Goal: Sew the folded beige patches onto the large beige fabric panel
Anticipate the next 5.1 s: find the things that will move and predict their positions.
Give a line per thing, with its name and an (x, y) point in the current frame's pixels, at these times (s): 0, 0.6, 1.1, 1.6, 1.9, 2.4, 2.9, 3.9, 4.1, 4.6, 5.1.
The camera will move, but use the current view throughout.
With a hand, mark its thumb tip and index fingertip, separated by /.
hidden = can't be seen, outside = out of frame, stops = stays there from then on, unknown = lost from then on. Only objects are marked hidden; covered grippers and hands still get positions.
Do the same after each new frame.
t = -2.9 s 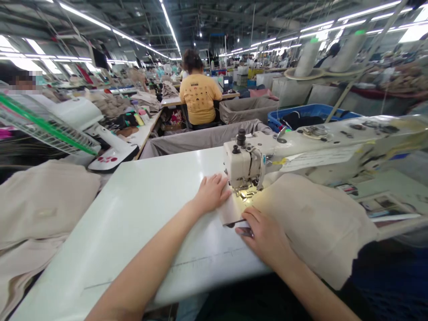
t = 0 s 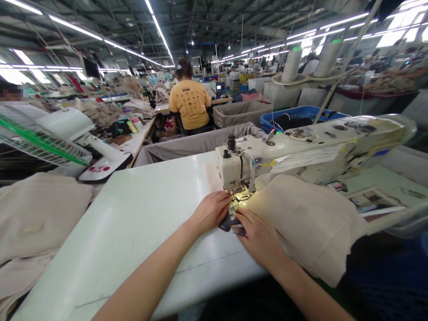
folded beige fabric patch: (213, 178) (206, 232) (204, 217) (202, 200) (200, 200) (201, 199) (196, 222) (206, 228) (206, 219) stops
small metal thread snips: (239, 231) (249, 235) (245, 230) (241, 220) (241, 232) (242, 230) (250, 227) (251, 246) (245, 230) stops
left hand: (229, 206)/(235, 200) (238, 237)/(242, 224) (237, 230)/(238, 218) (231, 208)/(235, 200) (231, 209)/(235, 199) (228, 208)/(232, 197) (221, 229)/(226, 219) (239, 231)/(245, 219) (235, 218)/(238, 209) (236, 216)/(239, 206) (235, 215)/(238, 205)
right hand: (239, 227)/(233, 216) (252, 231)/(239, 224) (247, 227)/(237, 220) (241, 219)/(234, 213) (240, 229)/(234, 221) (240, 227)/(236, 222) (247, 226)/(241, 220) (259, 246)/(238, 232) (254, 231)/(235, 221) (253, 228)/(236, 221) (253, 226)/(236, 217)

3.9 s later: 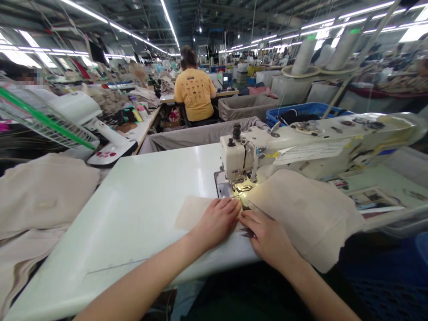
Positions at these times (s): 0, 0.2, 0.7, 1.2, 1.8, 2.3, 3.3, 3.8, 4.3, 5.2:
folded beige fabric patch: (207, 214) (207, 205) (207, 204) (207, 202) (207, 192) (206, 183) (207, 182) (205, 183) (211, 225) (235, 236)
small metal thread snips: (248, 233) (244, 218) (244, 217) (244, 216) (240, 209) (242, 214) (241, 216) (241, 215) (241, 214) (245, 216)
left hand: (238, 218)/(244, 208) (235, 207)/(238, 199) (235, 205)/(239, 196) (234, 203)/(238, 195) (235, 205)/(232, 209) (232, 197)/(236, 193) (229, 198)/(234, 190) (227, 198)/(231, 187) (227, 197)/(231, 196) (236, 205)/(238, 199)
right hand: (256, 233)/(236, 219) (252, 219)/(235, 209) (251, 217)/(236, 209) (251, 215)/(235, 206) (246, 209)/(234, 202) (246, 211)/(235, 203) (247, 214)/(235, 204) (247, 213)/(235, 203) (246, 213)/(235, 204) (248, 216)/(237, 208)

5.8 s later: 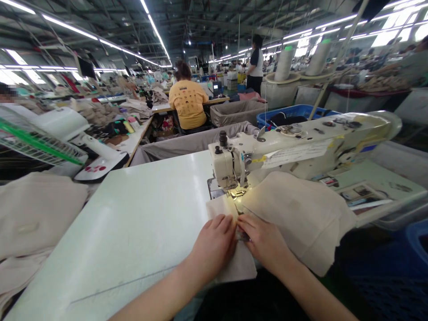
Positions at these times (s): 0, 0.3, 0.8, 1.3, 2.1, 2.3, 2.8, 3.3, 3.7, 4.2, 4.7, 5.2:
folded beige fabric patch: (230, 243) (226, 221) (224, 213) (225, 211) (200, 161) (200, 161) hidden hidden hidden hidden hidden hidden
folded beige fabric patch: (293, 214) (293, 214) (293, 214) (293, 214) (293, 214) (293, 214) (287, 213) (251, 238) (216, 229) (209, 222) (208, 226) (209, 229)
small metal thread snips: (243, 236) (237, 219) (245, 226) (253, 215) (253, 229) (283, 225) (293, 227) (271, 245) (259, 266) (254, 225) (246, 225) (249, 228)
left hand: (233, 236)/(237, 226) (230, 221)/(231, 215) (226, 217)/(230, 208) (229, 219)/(230, 205) (209, 207)/(208, 194) (211, 207)/(212, 197) (210, 208)/(212, 199) (242, 240)/(249, 238) (190, 245)/(204, 238) (190, 224)/(194, 225) (184, 228)/(183, 218) (183, 233)/(188, 234)
right hand: (249, 234)/(235, 227) (241, 218)/(231, 212) (248, 226)/(240, 223) (252, 215)/(249, 214) (255, 228)/(244, 220) (274, 222)/(272, 222) (283, 222)/(282, 230) (260, 238)/(258, 245) (250, 284)/(236, 243) (237, 223)/(247, 223) (235, 226)/(235, 224) (235, 227)/(237, 226)

